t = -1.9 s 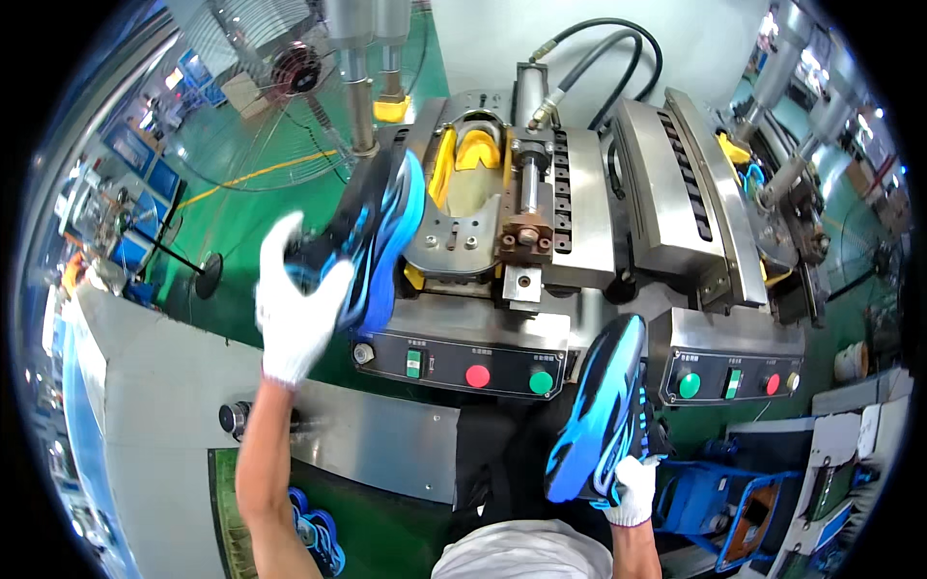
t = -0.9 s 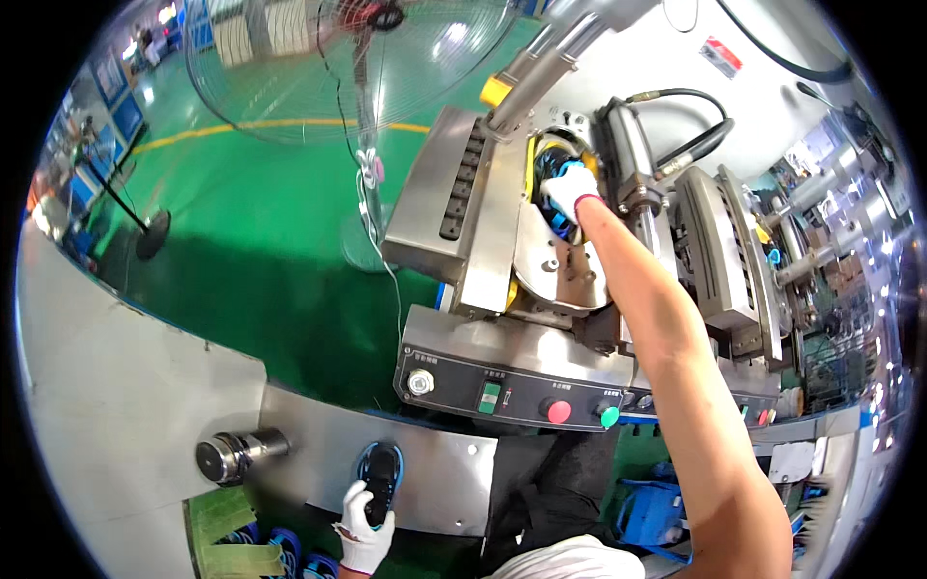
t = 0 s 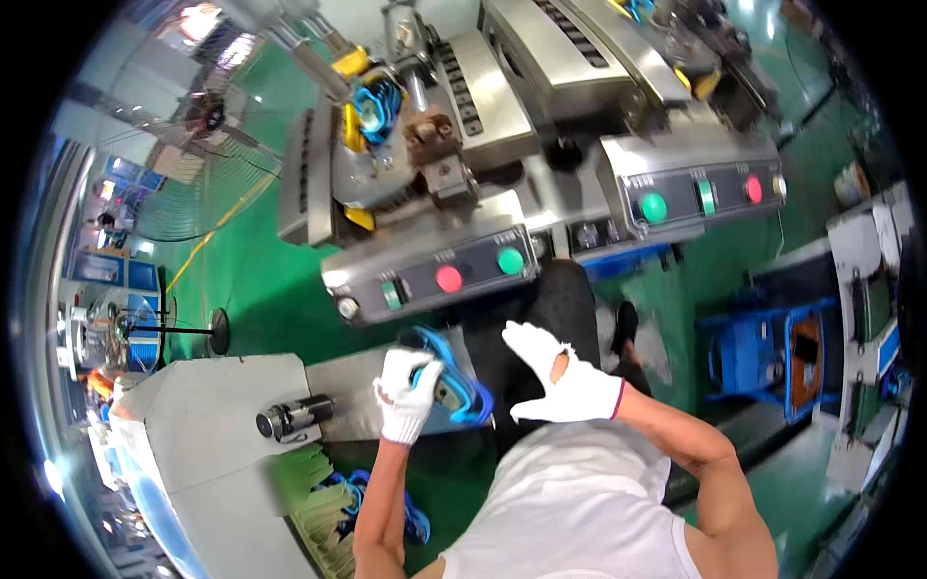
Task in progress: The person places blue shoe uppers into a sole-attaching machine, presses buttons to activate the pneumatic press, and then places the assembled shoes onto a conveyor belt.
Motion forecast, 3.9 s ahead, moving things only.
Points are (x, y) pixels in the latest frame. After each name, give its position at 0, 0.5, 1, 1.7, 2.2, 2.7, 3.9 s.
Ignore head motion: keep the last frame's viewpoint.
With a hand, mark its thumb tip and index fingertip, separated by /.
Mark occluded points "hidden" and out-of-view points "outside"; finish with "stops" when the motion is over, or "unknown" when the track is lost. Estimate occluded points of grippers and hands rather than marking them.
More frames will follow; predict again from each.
blue and black sneaker: (446, 379) (840, 357) (894, 293) hidden hidden hidden hidden
blue and black sneaker: (637, 7) (637, 7) (637, 7) hidden hidden hidden (617, 56)
blue and black sneaker: hidden hidden hidden outside outside (443, 499) (695, 335)
left hand: (434, 365)/(428, 362) (757, 434)/(802, 387) (635, 391)/(640, 361) (382, 556)/(377, 557) outside (437, 497)/(436, 496) (617, 37)/(613, 25)
right hand: (517, 411)/(510, 334) (780, 365)/(793, 360) (878, 290)/(880, 317) (656, 299)/(666, 271) (584, 294)/(568, 262) (527, 411)/(511, 371) (689, 376)/(693, 388)

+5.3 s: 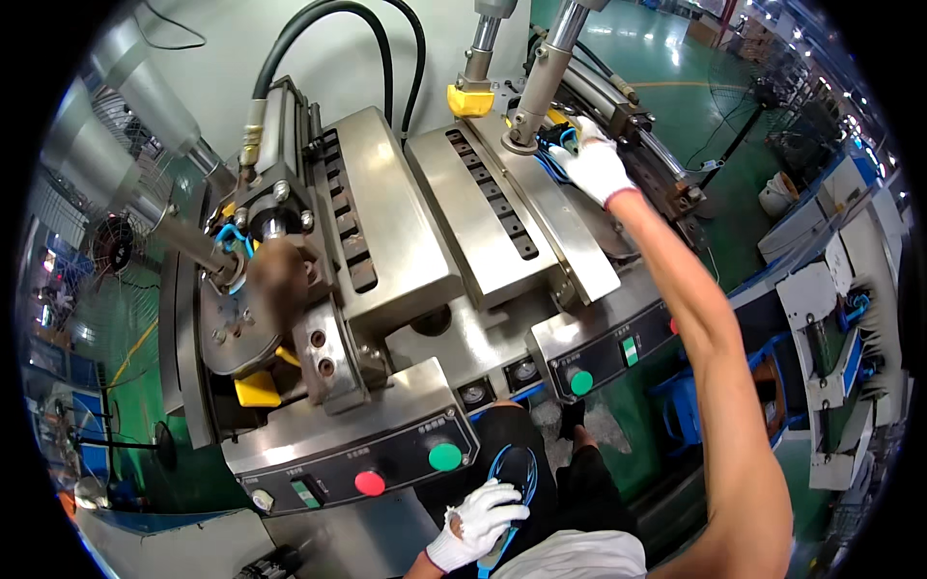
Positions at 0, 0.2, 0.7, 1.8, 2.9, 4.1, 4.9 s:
blue and black sneaker: (232, 243) (232, 243) (232, 243) (232, 243) (232, 243) (199, 307) (371, 552)
blue and black sneaker: (505, 499) (510, 551) (607, 524) (846, 402) (853, 308) stops
blue and black sneaker: (559, 151) (578, 135) stops
blue and black sneaker: outside outside outside outside outside (542, 455) (305, 244)
left hand: (503, 526)/(523, 513) (502, 523)/(520, 510) (564, 496)/(583, 481) (448, 541)/(446, 532) outside (184, 312)/(144, 291) (389, 574)/(361, 569)
right hand: (552, 159)/(573, 135) (538, 344)/(553, 286) (599, 521)/(641, 457) (801, 403)/(801, 413) outside/(401, 573) (581, 498)/(585, 472) (297, 248)/(307, 234)

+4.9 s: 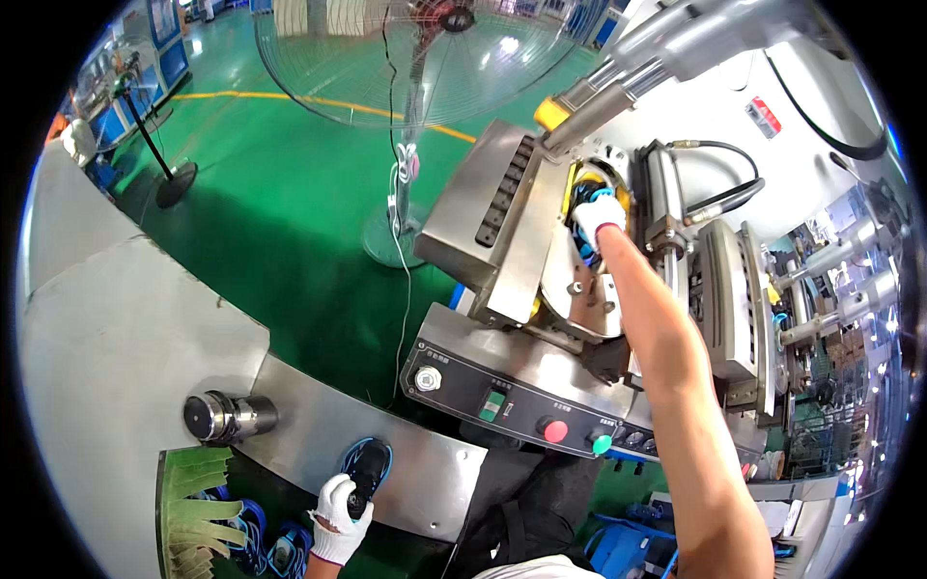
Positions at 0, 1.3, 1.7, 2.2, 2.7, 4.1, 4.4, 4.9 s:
blue and black sneaker: (364, 475) (654, 540) (747, 570) (772, 559) hidden hidden hidden (779, 548)
blue and black sneaker: (591, 217) (705, 244) stops
blue and black sneaker: hidden hidden hidden hidden hidden outside (521, 578) (719, 540)
left hand: (367, 509)/(348, 487) (642, 528)/(646, 524) outside/(711, 573) (593, 557)/(609, 541) (543, 520)/(542, 507) outside/(348, 577) (435, 527)/(444, 517) (738, 505)/(758, 484)
right hand: (578, 211)/(585, 209) (580, 569)/(626, 524) (728, 567)/(730, 573) (763, 547)/(753, 563) (655, 522)/(662, 513) (574, 531)/(577, 499) (574, 575)/(592, 527) (678, 539)/(681, 523)

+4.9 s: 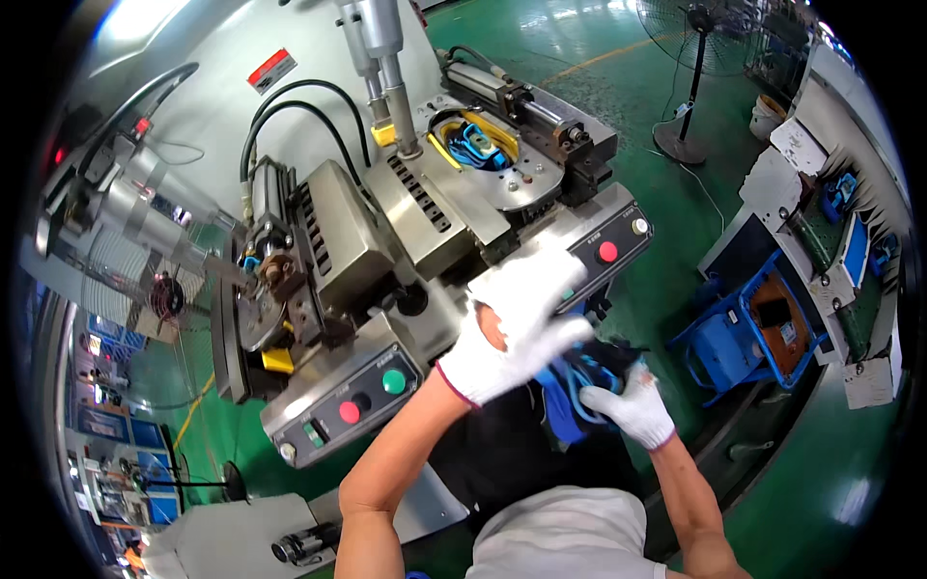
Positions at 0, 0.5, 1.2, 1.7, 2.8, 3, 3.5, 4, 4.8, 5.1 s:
blue and black sneaker: (475, 146) (474, 154) (498, 284) (465, 428) (599, 431) (757, 398) (876, 298) hidden hidden (878, 275)
blue and black sneaker: (587, 384) (630, 361) (596, 199) (463, 150) (451, 114) stops
blue and black sneaker: outside outside outside outside outside outside outside outside (408, 558) (354, 514)
left hand: (573, 318)/(568, 268) (449, 136)/(443, 126) (465, 320)/(473, 303) (454, 465)/(462, 451) (580, 416)/(591, 404) (737, 448)/(770, 424) (596, 467)/(608, 443) outside (373, 572)/(387, 560) (356, 498)/(360, 492)
right hand: (584, 396)/(585, 370) (634, 417)/(636, 416) (612, 235)/(629, 219) (458, 152)/(477, 141) (570, 488)/(618, 419) (694, 447)/(756, 419) (854, 307)/(863, 315) (699, 370)/(707, 365) (393, 562)/(375, 527) (392, 530)/(371, 485)

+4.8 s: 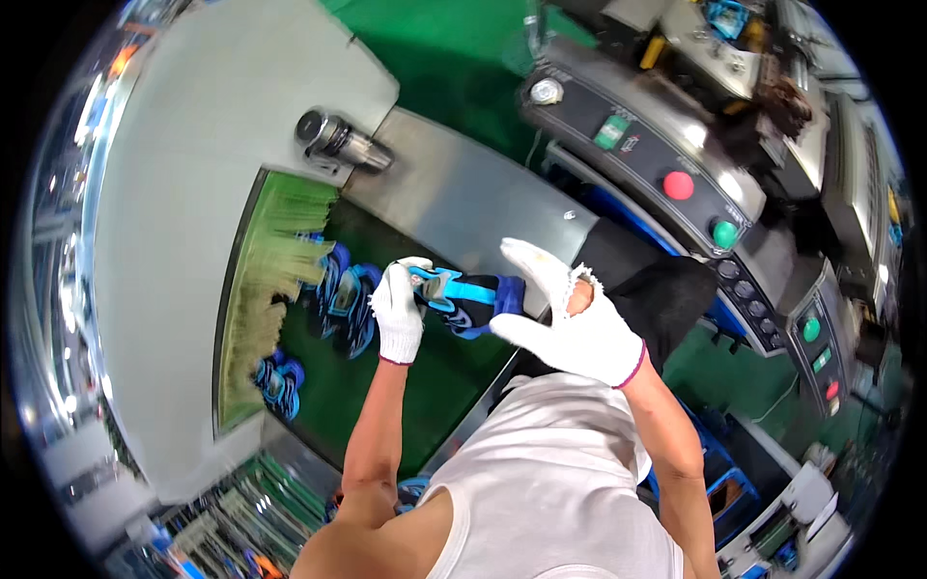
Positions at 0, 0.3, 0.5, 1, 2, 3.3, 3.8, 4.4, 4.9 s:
blue and black sneaker: (726, 17) (726, 17) (726, 17) (690, 25) (457, 205) (677, 342) (788, 546) (797, 544) hidden
blue and black sneaker: (463, 300) (609, 254) (696, 302) (734, 367) (710, 37) outside stops
left hand: (395, 264)/(421, 266) (622, 240)/(626, 238) (773, 243)/(796, 217) (708, 27)/outside (452, 243)/(438, 212) (651, 320)/(678, 291) (728, 519)/(762, 522) (666, 400)/(689, 383) (342, 272)/(336, 267)
right hand: (506, 326)/(522, 254) (601, 319)/(632, 242) (685, 306)/(696, 262) (703, 418)/(721, 380) (711, 22)/(719, 20) (617, 375)/(687, 343) (783, 525)/(774, 548) (785, 531)/(775, 550) (715, 353)/(731, 336)

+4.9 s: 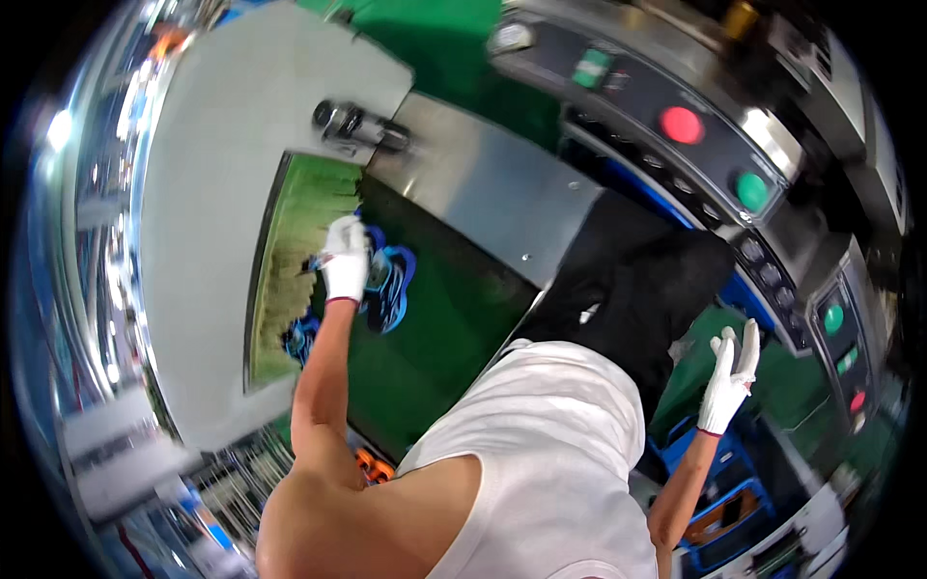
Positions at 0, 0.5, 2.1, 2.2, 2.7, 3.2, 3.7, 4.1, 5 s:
blue and black sneaker: hidden hidden hidden hidden (886, 203) hidden (711, 291) (698, 285) (767, 464)
blue and black sneaker: (301, 340) (301, 340) (846, 356) (798, 439) (716, 407) (827, 424) hidden hidden hidden
left hand: (353, 241)/(348, 237) (310, 370)/(292, 384) (800, 382)/(826, 372) (834, 414)/(862, 412) unknown
right hand: (729, 342)/(751, 325) (721, 299)/(727, 256) (731, 358)/(769, 336) (759, 401)/(778, 385) (681, 433)/(689, 432) (779, 434)/(783, 438) unknown

